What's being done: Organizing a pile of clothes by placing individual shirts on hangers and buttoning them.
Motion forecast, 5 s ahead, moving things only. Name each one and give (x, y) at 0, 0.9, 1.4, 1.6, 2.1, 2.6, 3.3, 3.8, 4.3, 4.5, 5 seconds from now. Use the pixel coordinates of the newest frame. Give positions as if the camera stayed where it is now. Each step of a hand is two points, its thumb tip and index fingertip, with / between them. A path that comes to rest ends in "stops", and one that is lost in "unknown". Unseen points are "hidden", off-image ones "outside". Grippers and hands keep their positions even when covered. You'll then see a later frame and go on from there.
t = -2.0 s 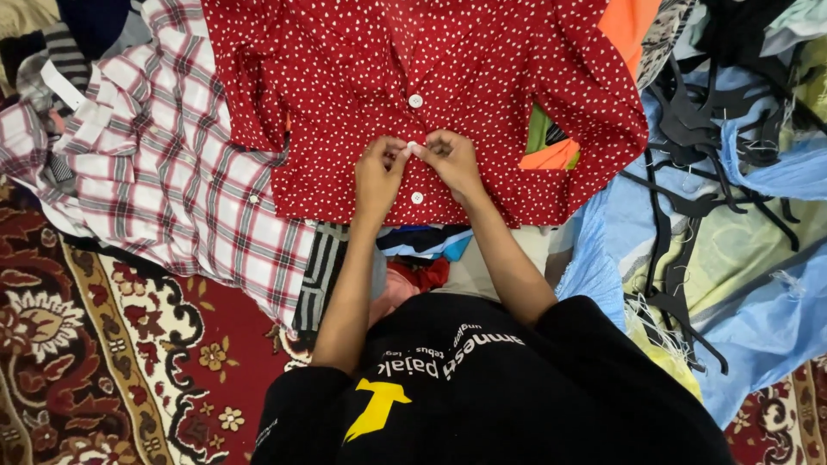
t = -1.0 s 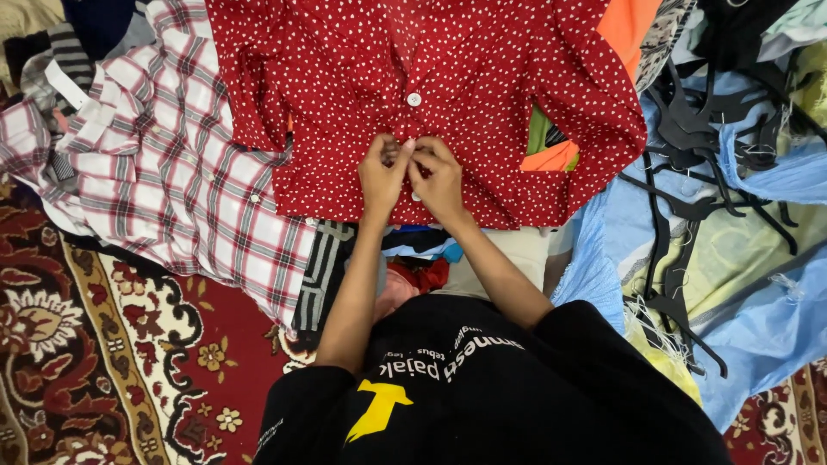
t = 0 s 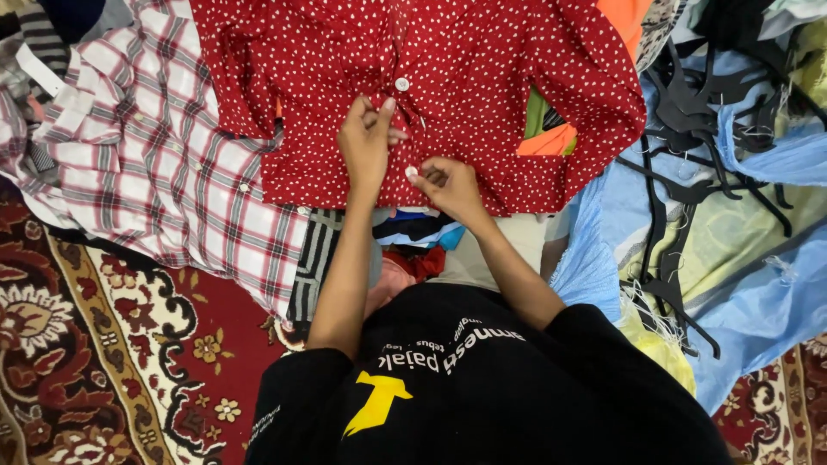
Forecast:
red polka-dot shirt: (403, 71) (413, 69) (416, 70) stops
left hand: (387, 103)/(385, 109) (412, 164)/(408, 167) (406, 165)/(411, 165) (411, 175)/(415, 169) (408, 170)/(407, 169) (397, 168)/(394, 168) (407, 168)/(405, 161) (409, 180)/(416, 155) (406, 176)/(409, 152) (409, 173)/(399, 147) (413, 179)/(404, 161)
right hand: (411, 182)/(418, 172) (413, 172)/(424, 164) (417, 172)/(416, 166) (415, 178)/(410, 174) (420, 184)/(418, 188) (421, 163)/(423, 162) (424, 175)/(418, 176) (431, 157)/(424, 159) (423, 157)/(420, 155) (417, 160)/(418, 147) (420, 163)/(419, 155)

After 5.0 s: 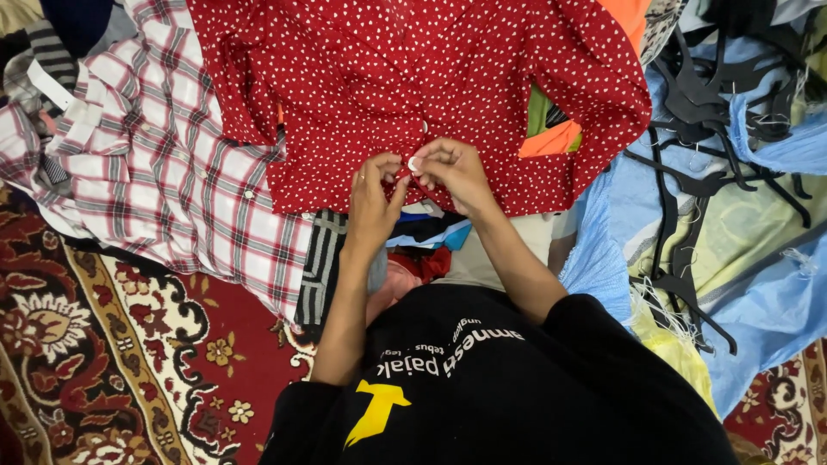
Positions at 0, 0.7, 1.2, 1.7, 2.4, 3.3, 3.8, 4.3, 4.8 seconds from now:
left hand: (409, 179)/(398, 161) (394, 171)/(394, 166) (397, 169)/(397, 165) (393, 170)/(394, 169) (390, 162)/(394, 166) (382, 162)/(390, 166) stops
right hand: (416, 162)/(415, 154) (407, 166)/(403, 161) (408, 156)/(406, 144) (402, 176)/(397, 155) (404, 165)/(398, 157) (401, 160)/(394, 160) (405, 157)/(397, 163) (406, 160)/(392, 164) (385, 163)/(391, 156)

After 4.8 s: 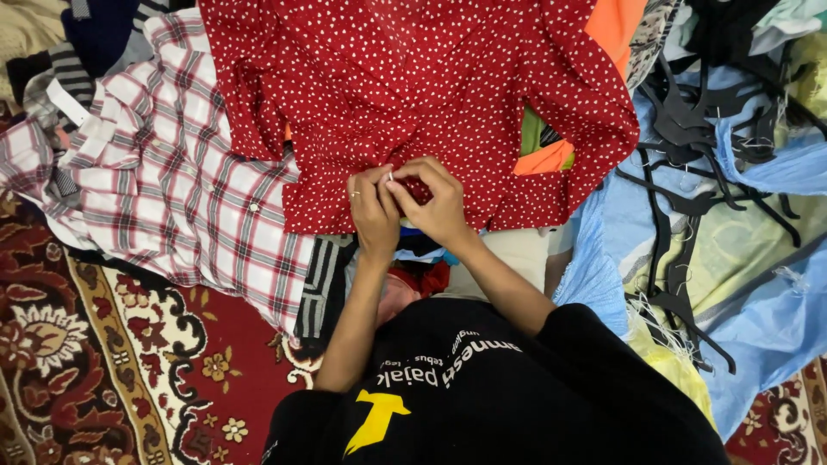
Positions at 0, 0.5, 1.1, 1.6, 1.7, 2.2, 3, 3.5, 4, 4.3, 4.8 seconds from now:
red polka-dot shirt: (406, 94) (406, 91) (408, 93) (407, 93) (409, 87) (406, 110) (410, 94) (394, 97) (403, 85) (412, 96) (423, 97)
light blue and yellow woven sack: (724, 256) (724, 256) (724, 256) (724, 256) (724, 256) (724, 256) (724, 256) (688, 273) (689, 269) (697, 278) (692, 282)
left hand: (386, 174)/(391, 173) (396, 171)/(401, 162) (294, 172)/(273, 163) (255, 204)/(255, 203) (237, 214)/(237, 217) (258, 165)/(238, 167) (326, 118)/(295, 96) (404, 120)/(401, 90) (416, 121)/(418, 93) (425, 131)/(430, 108) (429, 139)/(439, 120)
right hand: (389, 182)/(394, 175) (403, 177)/(402, 178) (494, 144)/(501, 158) (531, 131)/(544, 129) (551, 141)/(544, 137) (571, 82)/(593, 75) (603, 149)/(624, 132) (567, 264)/(581, 274) (545, 263)/(576, 260) (559, 279)/(587, 280) (589, 283)/(612, 272)

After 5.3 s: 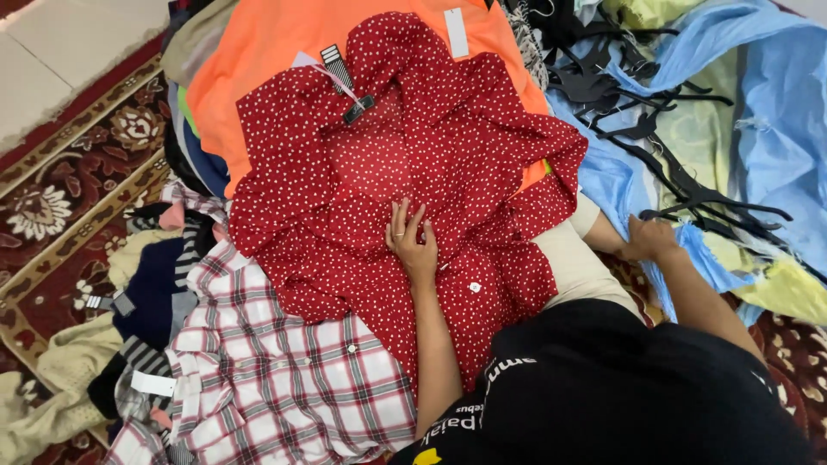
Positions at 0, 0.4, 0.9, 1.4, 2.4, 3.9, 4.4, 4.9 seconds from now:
red polka-dot shirt: (403, 200) (394, 202) (373, 208) (363, 207) (368, 204) (359, 232) stops
black plastic hanger: hidden hidden hidden hidden (628, 53) (384, 106) (282, 151) (247, 179)
light blue and yellow woven sack: (711, 161) (703, 150) (701, 161) (658, 133) stops
left hand: (427, 221)/(426, 204) (417, 221)/(415, 206) (393, 221)/(391, 207) (378, 230)/(375, 217) (399, 223)/(394, 214) (251, 201)/(239, 184) (268, 198)/(240, 166) (252, 210)/(223, 217)
right hand: (620, 239)/(636, 231) (615, 242)/(615, 216) (581, 238)/(582, 219) (596, 208)/(590, 216) (566, 120)/(574, 112) (408, 115)/(410, 82) (297, 163)/(290, 132) (314, 167)/(309, 157)

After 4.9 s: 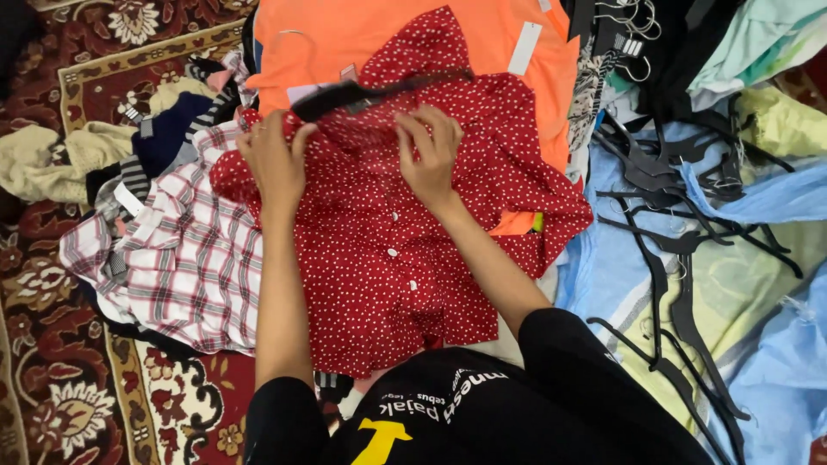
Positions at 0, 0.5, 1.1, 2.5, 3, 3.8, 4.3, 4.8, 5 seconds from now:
red polka-dot shirt: (394, 207) (383, 213) (390, 225) (391, 230) (410, 152) (421, 194) stops
black plastic hanger: (333, 98) (296, 113) (297, 150) (368, 152) (420, 8) hidden hidden hidden hidden
left hand: (320, 126)/(293, 117) (288, 144)/(267, 138) (283, 174)/(270, 164) (349, 172)/(332, 154) (377, 193)/(356, 158) (382, 219)/(363, 192) (417, 223)/(411, 216) (429, 228)/(414, 217) (417, 227)/(413, 221)
right hand: (394, 124)/(395, 113) (422, 164)/(412, 151) (468, 137)/(454, 116) (423, 156)/(428, 140) (487, 1)/outside (430, 212)/(423, 210) (432, 218)/(426, 215) (433, 212)/(438, 189) (422, 218)/(443, 175)

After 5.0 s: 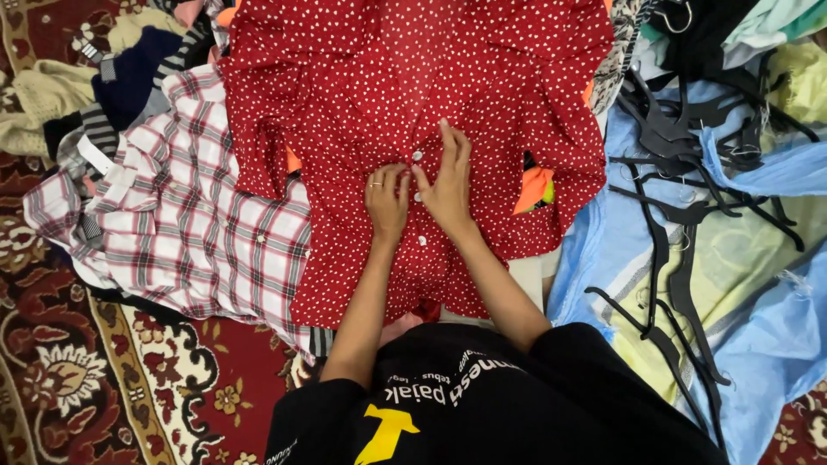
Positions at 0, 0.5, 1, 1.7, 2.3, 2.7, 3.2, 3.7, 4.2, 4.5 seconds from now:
left hand: (409, 174)/(405, 167) (404, 161)/(402, 160) (397, 160)/(404, 158) (410, 166)/(406, 156) (413, 157)/(407, 155) (407, 145)/(405, 144) (412, 194)/(405, 191) (409, 193)/(408, 189) (411, 199)/(408, 185) (416, 202)/(414, 188)
right hand: (415, 165)/(442, 118) (417, 159)/(417, 158) (419, 159)/(419, 154) (421, 161)/(419, 153) (421, 156)/(428, 147) (433, 181)/(431, 171) (419, 197)/(419, 181) (418, 201)/(418, 193) (430, 196)/(431, 177) (429, 197)/(431, 182)

